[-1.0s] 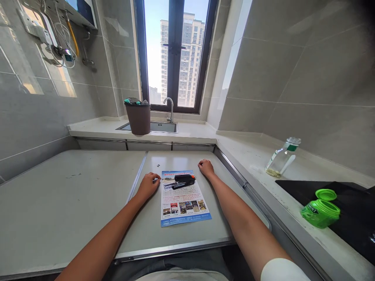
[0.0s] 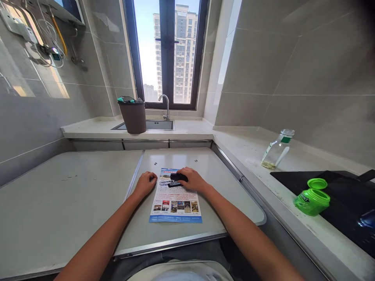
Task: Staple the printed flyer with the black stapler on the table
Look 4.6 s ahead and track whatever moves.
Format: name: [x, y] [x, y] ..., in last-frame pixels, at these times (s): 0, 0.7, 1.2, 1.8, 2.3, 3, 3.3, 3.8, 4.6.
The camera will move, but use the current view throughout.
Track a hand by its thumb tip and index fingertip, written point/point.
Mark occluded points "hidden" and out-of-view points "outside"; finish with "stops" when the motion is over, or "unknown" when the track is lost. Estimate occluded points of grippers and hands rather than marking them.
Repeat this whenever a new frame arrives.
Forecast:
black stapler: [178, 180] [182, 178] [182, 179] [182, 177] [182, 178] [182, 178] [182, 178] [179, 183] [198, 167]
printed flyer: [176, 194] [176, 194] [176, 194] [176, 194] [176, 194] [176, 194] [176, 194] [176, 194] [182, 200]
small strip of staples: [155, 163] [156, 163] [159, 172] [168, 177] [169, 178] hidden hidden hidden hidden
left hand: [155, 178]/[157, 180] [153, 168]/[156, 166] [158, 171]/[159, 172] [168, 178]/[169, 176] [169, 180]/[170, 178] [170, 182]/[170, 181] [170, 183]/[169, 182] [172, 186]/[171, 179] [168, 183]/[168, 177]
right hand: [178, 182]/[175, 175] [184, 180]/[180, 173] [183, 181]/[180, 172] [183, 180]/[180, 172] [183, 180]/[180, 172] [183, 180]/[180, 172] [183, 181]/[180, 172] [180, 185]/[176, 177] [197, 167]/[197, 162]

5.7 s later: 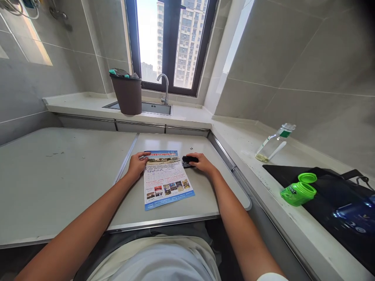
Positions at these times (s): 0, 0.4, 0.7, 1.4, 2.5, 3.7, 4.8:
black stapler: [190, 162] [185, 162] [185, 162] [184, 163] [185, 162] [169, 166] [194, 166]
printed flyer: [166, 177] [166, 178] [166, 178] [166, 178] [166, 180] [175, 181] [200, 178]
left hand: [153, 157]/[151, 153] [154, 158]/[153, 154] [154, 158]/[153, 154] [154, 158]/[153, 154] [156, 164]/[156, 160] [145, 157]/[149, 157] [140, 161]/[146, 160]
right hand: [190, 163]/[185, 157] [184, 164]/[177, 157] [183, 165]/[176, 158] [183, 165]/[176, 160] [189, 166]/[180, 157] [173, 170]/[169, 163] [209, 160]/[213, 163]

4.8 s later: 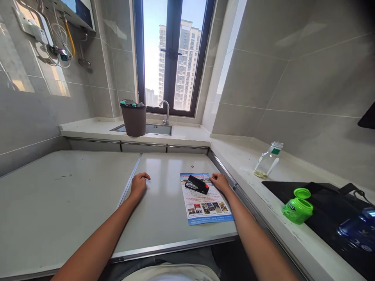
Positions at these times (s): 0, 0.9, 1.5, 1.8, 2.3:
black stapler: [197, 185] [197, 185] [197, 185] [194, 182] [157, 189]
printed flyer: [203, 197] [203, 197] [203, 197] [197, 194] [159, 204]
left hand: [145, 181]/[150, 180] [145, 181]/[149, 181] [145, 183]/[148, 182] [138, 176]/[136, 175] [114, 174]/[111, 174]
right hand: [211, 178]/[216, 181] [211, 178]/[215, 181] [193, 174]/[191, 172] [189, 172]/[188, 168] [156, 176]/[153, 170]

